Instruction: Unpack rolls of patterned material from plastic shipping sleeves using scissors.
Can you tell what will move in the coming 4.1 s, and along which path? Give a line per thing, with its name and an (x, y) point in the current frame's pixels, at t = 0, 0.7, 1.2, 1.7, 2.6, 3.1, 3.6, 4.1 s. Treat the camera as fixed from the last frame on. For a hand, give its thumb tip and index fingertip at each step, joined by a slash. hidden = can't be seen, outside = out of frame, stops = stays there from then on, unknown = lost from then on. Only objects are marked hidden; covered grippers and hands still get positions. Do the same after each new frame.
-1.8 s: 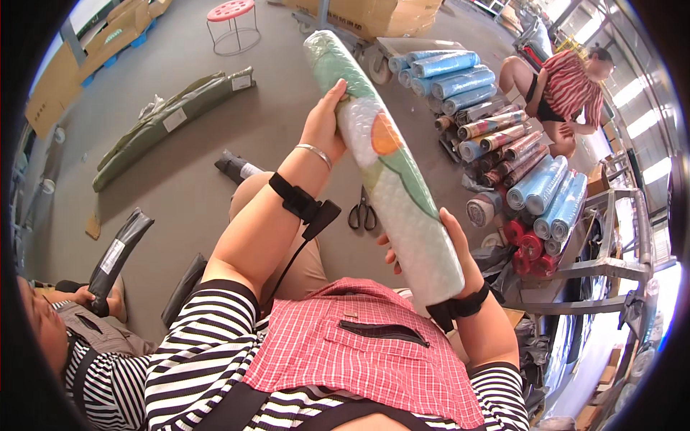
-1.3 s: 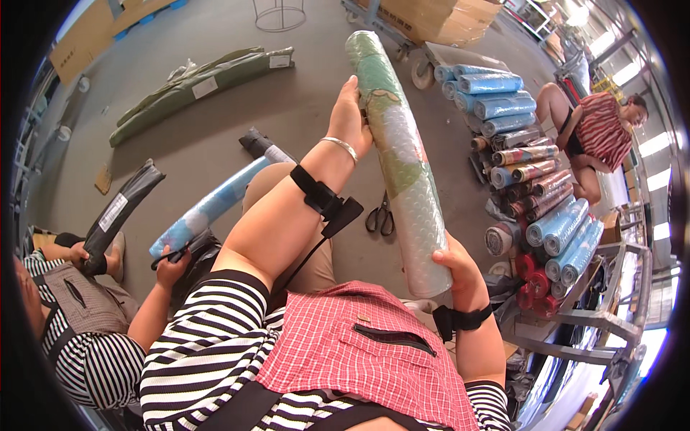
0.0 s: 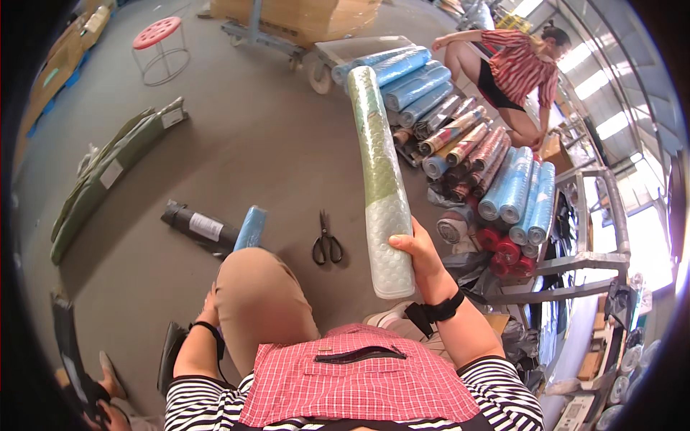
green and white patterned roll: (382, 178) (450, 100) (445, 111) stops
light blue roll: (250, 231) (240, 244) (196, 169) (371, 102) (530, 191) (512, 187) stops
left hand: (227, 301)/(216, 290) (224, 302)/(217, 299) (184, 227)/(176, 205) (351, 96)/(353, 92) (342, 181)/(345, 164) (316, 158)/(321, 163) (153, 259)/(155, 255) (216, 260)/(215, 264)
right hand: (396, 239)/(384, 217) (440, 101)/(445, 107) (387, 167)/(394, 149) (369, 281)/(370, 188) (522, 206)/(530, 196) (463, 193)/(468, 181) (351, 265)/(351, 256) (353, 262)/(353, 257)

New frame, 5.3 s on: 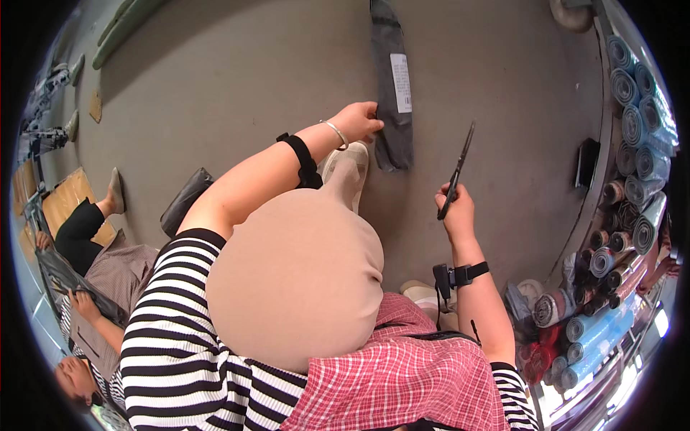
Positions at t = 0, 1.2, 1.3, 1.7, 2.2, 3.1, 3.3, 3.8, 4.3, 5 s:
black scissors: (455, 178) (407, 191) (407, 189) (406, 185) (422, 107) (418, 203) stops
dark gray plastic sleeve with label: (392, 88) (380, 90) (381, 90) (379, 91) (392, 95) (402, 90) (405, 88) (413, 84) (415, 82) (472, 87)
left hand: (382, 125)/(384, 120) (373, 155)/(372, 153) (373, 155)/(374, 153) (373, 156)/(375, 154) (380, 167)/(378, 167) (399, 147)/(400, 141) (401, 147)/(403, 141) (395, 131)/(394, 131) (398, 141)/(399, 140) (413, 162)/(404, 143)
right hand: (438, 197)/(443, 191) (403, 192)/(409, 217) (403, 189)/(409, 214) (401, 184)/(408, 208) (409, 99)/(418, 125) (408, 134)/(419, 139) (410, 140)/(417, 146) (437, 140)/(440, 145) (410, 137)/(415, 129) (425, 123)/(421, 119)

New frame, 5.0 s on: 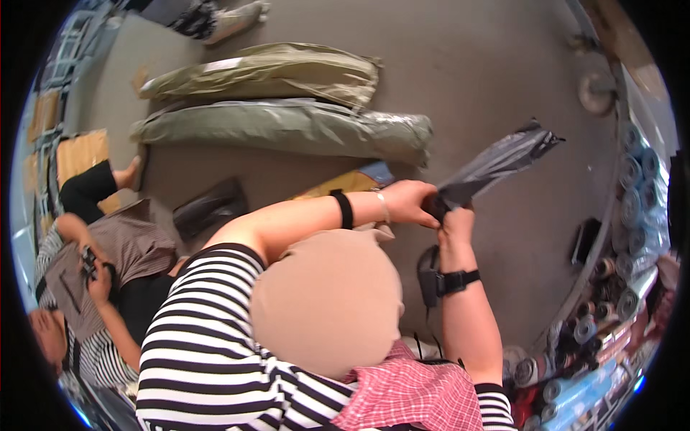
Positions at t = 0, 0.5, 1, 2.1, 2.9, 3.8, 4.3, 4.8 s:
dark gray plastic sleeve with label: (496, 165) (515, 178) (385, 126) (500, 246) outside hidden hidden hidden
red-brown patterned roll: hidden (451, 202) (447, 250) hidden hidden hidden hidden hidden
blue and yellow patterned roll: (347, 183) (347, 183) (347, 183) hidden (376, 155) (608, 342) (563, 306) (578, 308)
left hand: (433, 223)/(428, 205) (423, 195)/(416, 189) (351, 90)/(358, 87) (437, 273)/(453, 267) (322, 174)/(326, 148) unknown
right hand: (450, 191)/(447, 187) (467, 186)/(471, 177) (440, 293)/(445, 276) (472, 283)/(489, 253) unknown

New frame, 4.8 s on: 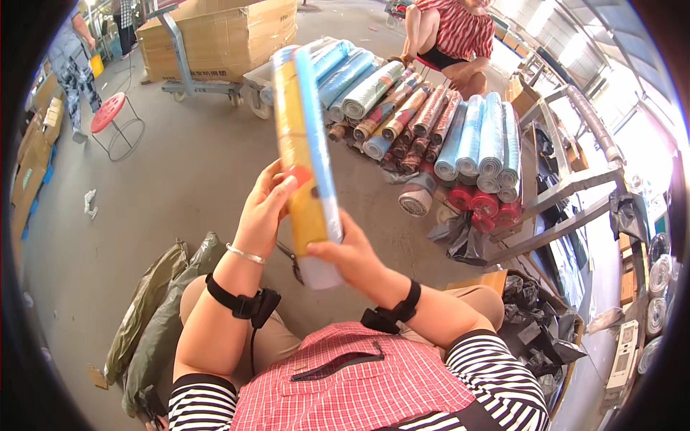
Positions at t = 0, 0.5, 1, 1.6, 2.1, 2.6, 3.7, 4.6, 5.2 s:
black scissors: (292, 259) (292, 259) (292, 259) (292, 259) (291, 259) (289, 261) (286, 254) (268, 255) (265, 255)
blue and yellow patterned roll: (306, 167) (399, 100) stops
long gray-green wrapped package: (164, 329) (164, 329) (164, 329) (167, 325) (173, 321) (181, 314) (204, 260) (210, 261) (207, 247)
left hand: (289, 178)/(286, 165) (281, 188)/(283, 177) (120, 232)/(129, 221) (198, 310)/(177, 292) (192, 311)/(177, 288) (197, 304)/(188, 288) (208, 283)/(183, 259) (222, 301)/(203, 300) (209, 255)/(203, 263)
right hand: (308, 244)/(312, 198) (361, 148)/(359, 154) (329, 268)/(327, 268) (337, 269)/(337, 269) (324, 275)/(327, 260) (322, 277)/(323, 262) (316, 277)/(321, 271) (299, 279)/(301, 272) (297, 280)/(299, 272)

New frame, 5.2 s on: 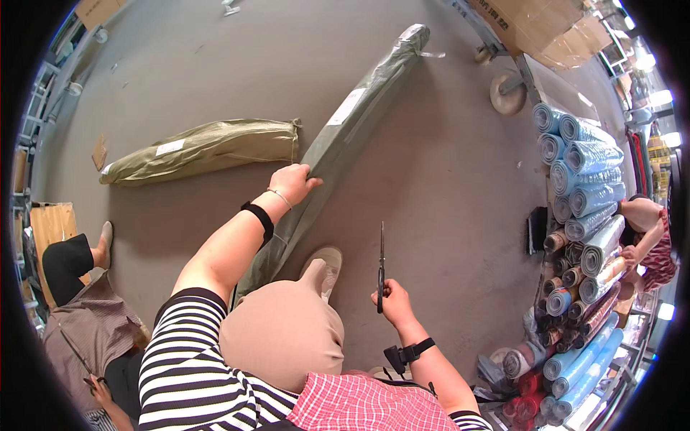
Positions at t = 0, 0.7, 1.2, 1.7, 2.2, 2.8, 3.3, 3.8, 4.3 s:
black scissors: (381, 272) (374, 267) (398, 276) (451, 302) (526, 325) (474, 305) (393, 273) (368, 258) (378, 262)
long gray-green wrapped package: (323, 167) (304, 152) (305, 154) (316, 147) (358, 178) (356, 195) (349, 202) (349, 206) (343, 211)
left hand: (318, 181)/(303, 180) (261, 188)/(258, 187) (268, 188)/(258, 184) (293, 173)/(291, 171) (312, 192)/(309, 190) (322, 199)/(321, 194) (349, 210)/(342, 206) (353, 217)/(346, 214) (348, 236)/(352, 232)
right hand: (372, 295)/(380, 286) (362, 285)/(371, 278) (381, 293)/(390, 289) (427, 299)/(426, 306) (508, 316)/(503, 320) (445, 309)/(446, 313) (396, 268)/(374, 283) (372, 253)/(349, 263) (386, 260)/(357, 268)

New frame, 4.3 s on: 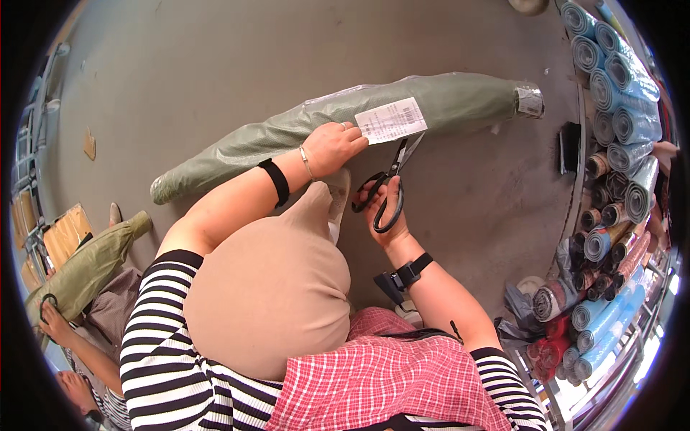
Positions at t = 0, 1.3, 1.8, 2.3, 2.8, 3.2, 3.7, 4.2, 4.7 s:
black scissors: (390, 179) (376, 189) (379, 186) (373, 187) (369, 169) (407, 128) (490, 111) (461, 164) (463, 167)
long gray-green wrapped package: (343, 122) (343, 125) (341, 124) (341, 123) (341, 115) (350, 118) (362, 111) (357, 138) (390, 146)
left hand: (353, 150)/(357, 145) (354, 150)/(366, 145) (355, 150)/(364, 144) (355, 150)/(363, 144) (352, 128)/(360, 121) (356, 128)/(359, 120) (348, 126)/(345, 121) (319, 145)/(320, 136) (453, 139)/(451, 123)
right hand: (401, 176)/(369, 187) (387, 185)/(351, 199) (388, 183)/(355, 195) (380, 186)/(350, 199) (367, 167)/(348, 180) (420, 116)/(395, 118) (507, 91)/(482, 101) (476, 150)/(451, 162) (474, 165)/(444, 170)

